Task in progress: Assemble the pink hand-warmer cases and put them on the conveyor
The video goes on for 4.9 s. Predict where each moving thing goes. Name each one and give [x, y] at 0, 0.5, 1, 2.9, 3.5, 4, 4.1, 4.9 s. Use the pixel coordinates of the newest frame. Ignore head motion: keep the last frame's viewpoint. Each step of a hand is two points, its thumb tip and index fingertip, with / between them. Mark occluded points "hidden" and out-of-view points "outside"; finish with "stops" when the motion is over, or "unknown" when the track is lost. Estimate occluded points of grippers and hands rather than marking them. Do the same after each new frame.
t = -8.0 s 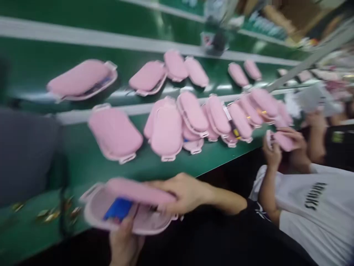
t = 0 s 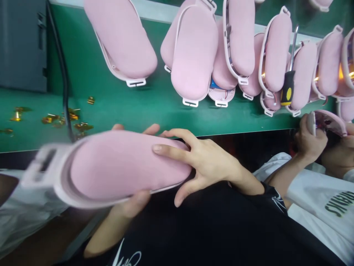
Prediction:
pink hand-warmer case: [119, 168] [142, 156] [151, 153] [168, 158] [166, 176] [143, 181] [149, 168] [169, 117]
right hand: [169, 198]/[154, 145] [187, 168]/[168, 141] [187, 172]/[170, 143] [175, 162]/[159, 123] [170, 164]/[150, 135] [170, 170]/[138, 162] [164, 173]/[138, 148] [178, 128]/[170, 116]

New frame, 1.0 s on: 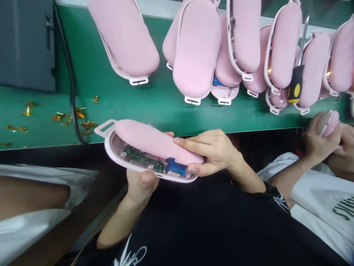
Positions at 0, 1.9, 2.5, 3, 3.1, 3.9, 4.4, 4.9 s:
pink hand-warmer case: [152, 151] [169, 157] [167, 174] [136, 184] [141, 174] [171, 115] [172, 130] [167, 130]
left hand: [149, 174]/[160, 133] [172, 181]/[180, 147] unknown
right hand: [188, 171]/[172, 141] [176, 161]/[161, 121] [171, 162]/[152, 133] [169, 168]/[138, 159] [164, 171]/[138, 146] [180, 126]/[171, 114] [181, 146]/[183, 122] [176, 152]/[173, 132]

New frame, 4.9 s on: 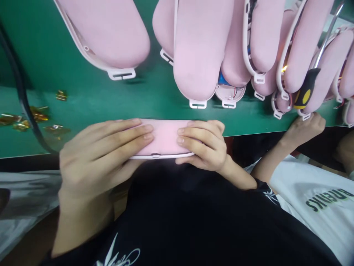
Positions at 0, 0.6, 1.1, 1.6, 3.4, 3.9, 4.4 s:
pink hand-warmer case: [163, 139] [166, 138] [157, 141] [139, 134] outside stops
pink hand-warmer case: hidden hidden hidden hidden hidden [269, 35] [186, 122]
left hand: [146, 148]/[154, 136] [142, 153]/[133, 126] [148, 168]/[137, 151] unknown
right hand: [173, 164]/[170, 141] [181, 161]/[176, 141] [169, 159]/[165, 144] [179, 156]/[172, 147] unknown

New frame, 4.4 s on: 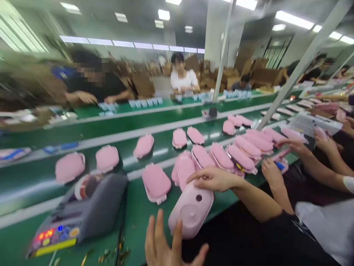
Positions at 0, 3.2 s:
pink hand-warmer case: [191, 209] outside
right hand: [193, 186]/[189, 181] [167, 242]/[168, 247]

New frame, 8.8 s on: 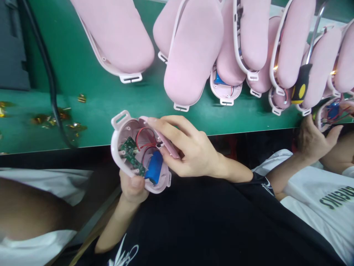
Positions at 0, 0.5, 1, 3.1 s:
pink hand-warmer case: [144, 153] [154, 152] [149, 154] [160, 179]
right hand: [165, 144]/[144, 124] [170, 137]/[146, 117] [165, 148]/[148, 128] [169, 176]/[150, 163]

